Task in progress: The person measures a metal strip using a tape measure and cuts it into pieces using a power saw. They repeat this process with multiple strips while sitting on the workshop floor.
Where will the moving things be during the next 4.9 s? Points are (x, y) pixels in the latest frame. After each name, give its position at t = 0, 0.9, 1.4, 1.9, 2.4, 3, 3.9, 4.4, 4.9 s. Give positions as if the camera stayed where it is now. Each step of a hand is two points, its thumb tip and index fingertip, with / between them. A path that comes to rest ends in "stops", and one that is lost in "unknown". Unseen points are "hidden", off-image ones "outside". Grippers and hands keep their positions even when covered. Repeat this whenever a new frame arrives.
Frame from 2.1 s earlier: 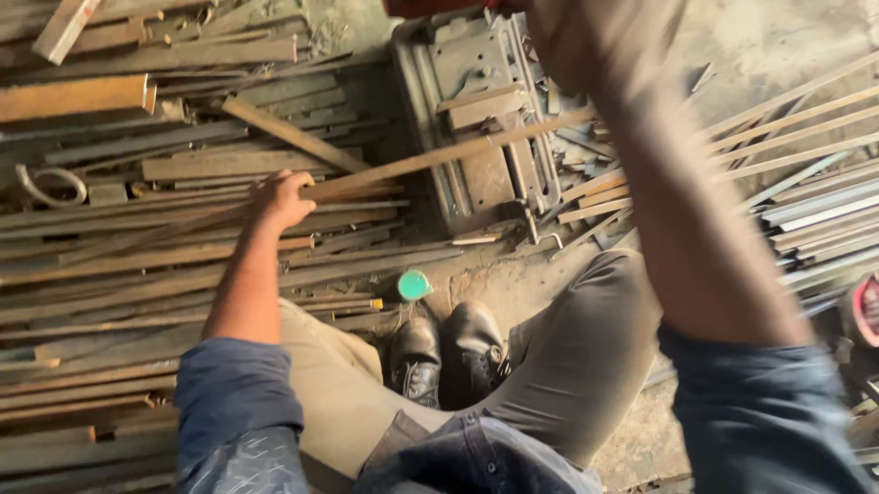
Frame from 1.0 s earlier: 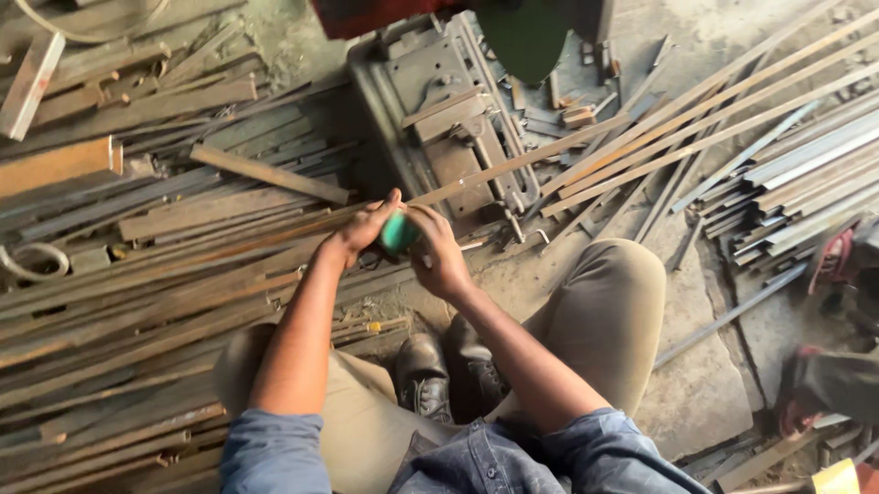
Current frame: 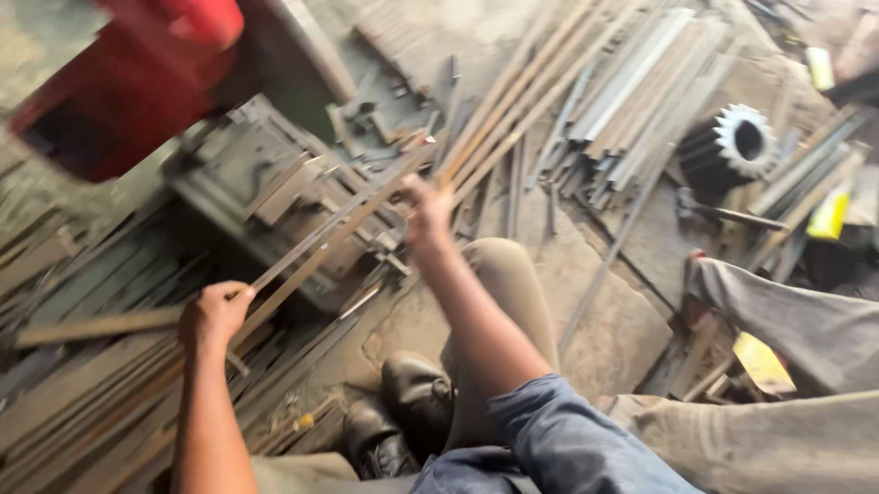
left hand: (251, 290)/(245, 290) (295, 265)/(294, 268) (276, 261)/(274, 258) (287, 248)/(284, 247) (285, 261)/(284, 263) (292, 264)/(291, 267) (290, 270)/(290, 271) (294, 266)/(291, 269) (306, 263)/(295, 268)
right hand: (405, 176)/(421, 162) (341, 256)/(340, 232) (317, 237)/(312, 237) (334, 259)/(317, 238) (328, 275)/(325, 254) (333, 250)/(324, 240) (321, 340)/(314, 342) (312, 359)/(310, 360) (317, 351)/(314, 352)

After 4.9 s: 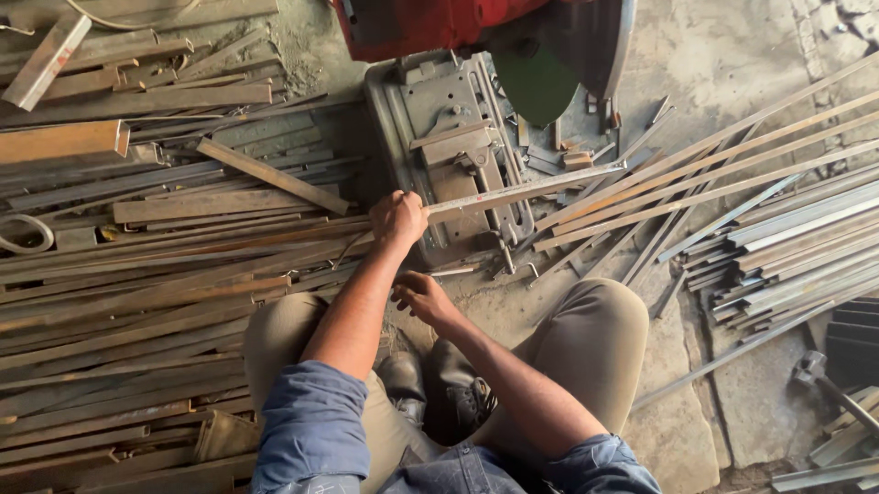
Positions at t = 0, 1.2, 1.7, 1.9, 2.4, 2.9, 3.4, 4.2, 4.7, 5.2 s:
long rusty metal strip: (374, 235) (369, 222) (356, 203) (367, 179) (310, 184) (284, 190) (282, 188) (282, 189) (286, 191) (283, 185)
red chop saw head: (501, 22) (501, 22) (501, 15) (501, 13) (501, 8) (488, 46) (488, 73) (495, 75) (497, 82) (498, 87)
left hand: (429, 209)/(417, 209) (424, 218)/(408, 207) (398, 190)/(381, 199) (418, 160)/(399, 167) (352, 173)/(343, 166) (344, 185)/(336, 167) (347, 182)/(337, 168) (347, 181)/(339, 166) (350, 180)/(341, 163) (349, 173)/(337, 158)

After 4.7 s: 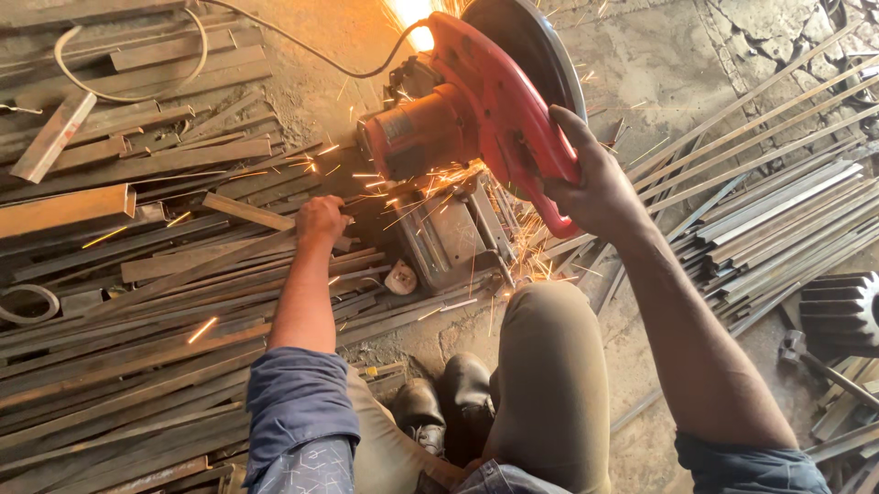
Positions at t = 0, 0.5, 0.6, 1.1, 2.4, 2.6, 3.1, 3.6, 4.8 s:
long rusty metal strip: (288, 237) (287, 231) (288, 231) (286, 235) (351, 264) (356, 270) (352, 269) (359, 260) (428, 246)
red chop saw head: (488, 117) (488, 121) (488, 123) (500, 125) (435, 78) (484, 83) stops
left hand: (351, 220)/(340, 204) (351, 213)/(338, 200) (353, 212)/(340, 199) (353, 216)/(346, 210) (396, 267)/(386, 252) (411, 267)/(398, 253) (411, 299)/(414, 275) (426, 290)/(414, 265) (392, 238)/(406, 243)
right hand: (544, 187)/(557, 108) (546, 204)/(558, 129) (548, 204)/(560, 129) (553, 211)/(567, 130) (455, 163)/(435, 153) (448, 265)/(441, 257) (439, 277)/(434, 274) (420, 237)/(406, 241) (477, 220)/(460, 227)

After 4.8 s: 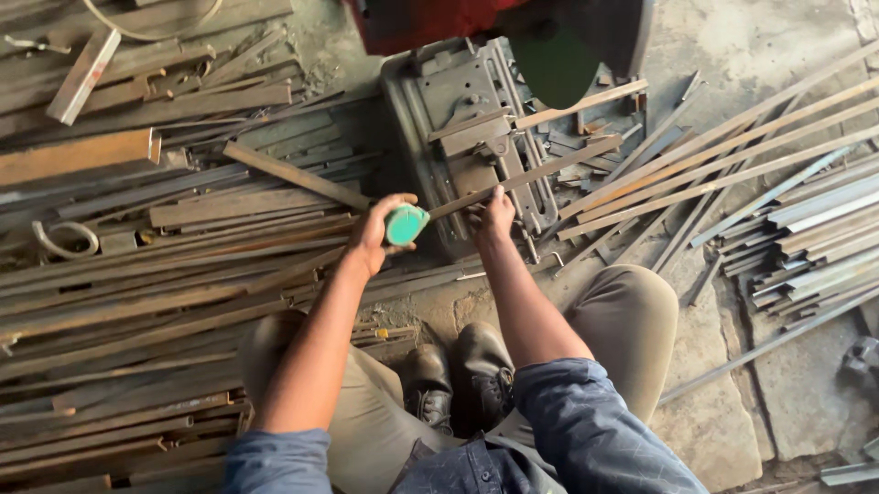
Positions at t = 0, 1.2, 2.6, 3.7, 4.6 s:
green and silver tape measure: (404, 225) (364, 215) (389, 220) (396, 226) hidden
long rusty metal strip: (446, 209) (414, 219) (414, 219) (414, 219) (427, 222)
thin white chalk stick: (471, 276) (471, 276) (439, 257) (462, 216) hidden
left hand: (397, 198)/(414, 204) (382, 214)/(379, 212) (402, 211)/(396, 210) (397, 222)/(395, 219) (435, 216)/(414, 210)
right hand: (502, 185)/(482, 191) (602, 177)/(597, 176) (441, 270)/(433, 247) (450, 212)/(448, 209) (460, 234)/(457, 229)

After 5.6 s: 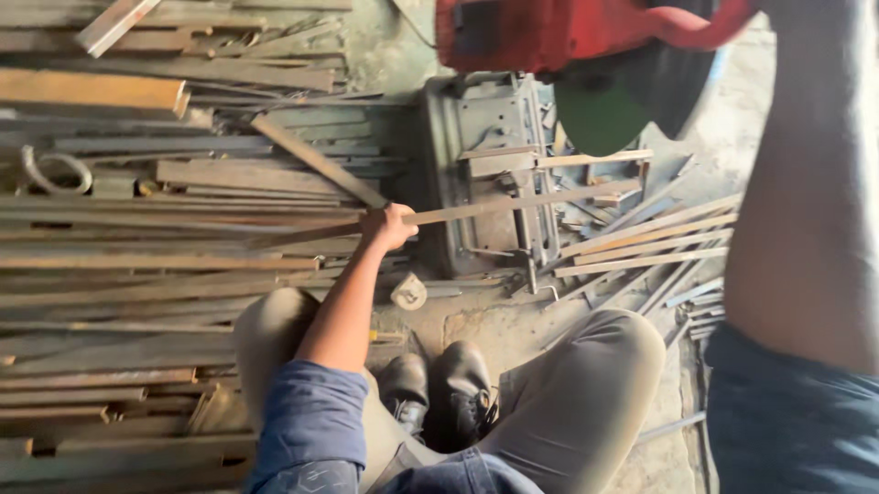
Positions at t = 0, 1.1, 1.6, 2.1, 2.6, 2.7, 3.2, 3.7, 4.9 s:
long rusty metal strip: (446, 214) (443, 170) (453, 175) (438, 169) stops
red chop saw head: hidden (593, 33) (589, 42) (584, 51) (590, 55) (590, 64) (583, 77) stops
left hand: (416, 231)/(414, 218) (378, 190)/(374, 168) (344, 149)/(336, 127) (337, 169)/(326, 141) (403, 179)/(387, 177) (411, 176)/(396, 175) (424, 175)/(413, 170) stops

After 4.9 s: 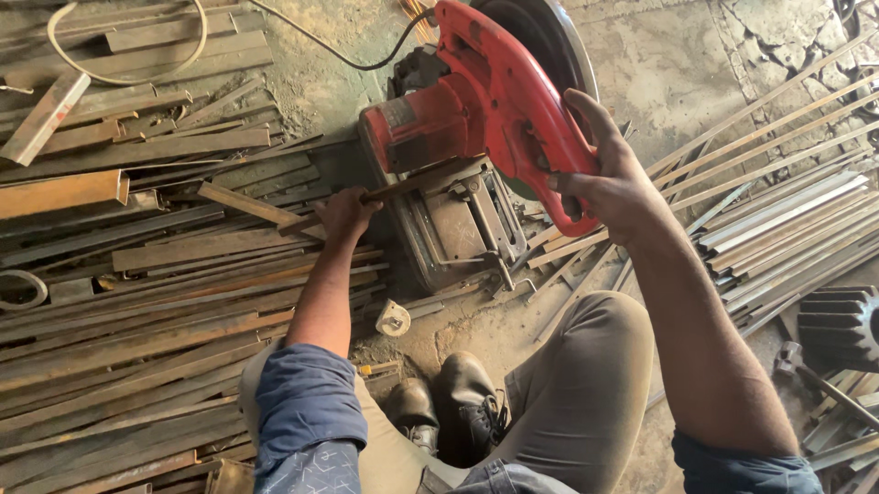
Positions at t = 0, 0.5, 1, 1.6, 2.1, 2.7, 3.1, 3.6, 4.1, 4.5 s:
red chop saw head: (494, 107) (496, 110) (494, 117) (500, 127) (503, 126) (506, 127) (507, 124) (505, 123) (507, 131) (495, 114)
right hand: (552, 189)/(570, 95) (553, 190)/(570, 101) (551, 195)/(574, 121) (559, 217)/(575, 143) (560, 222)/(575, 146) (564, 219)/(578, 135) (564, 221)/(578, 139) (560, 223)/(586, 139) (563, 222)/(597, 151) (568, 174)/(597, 110)

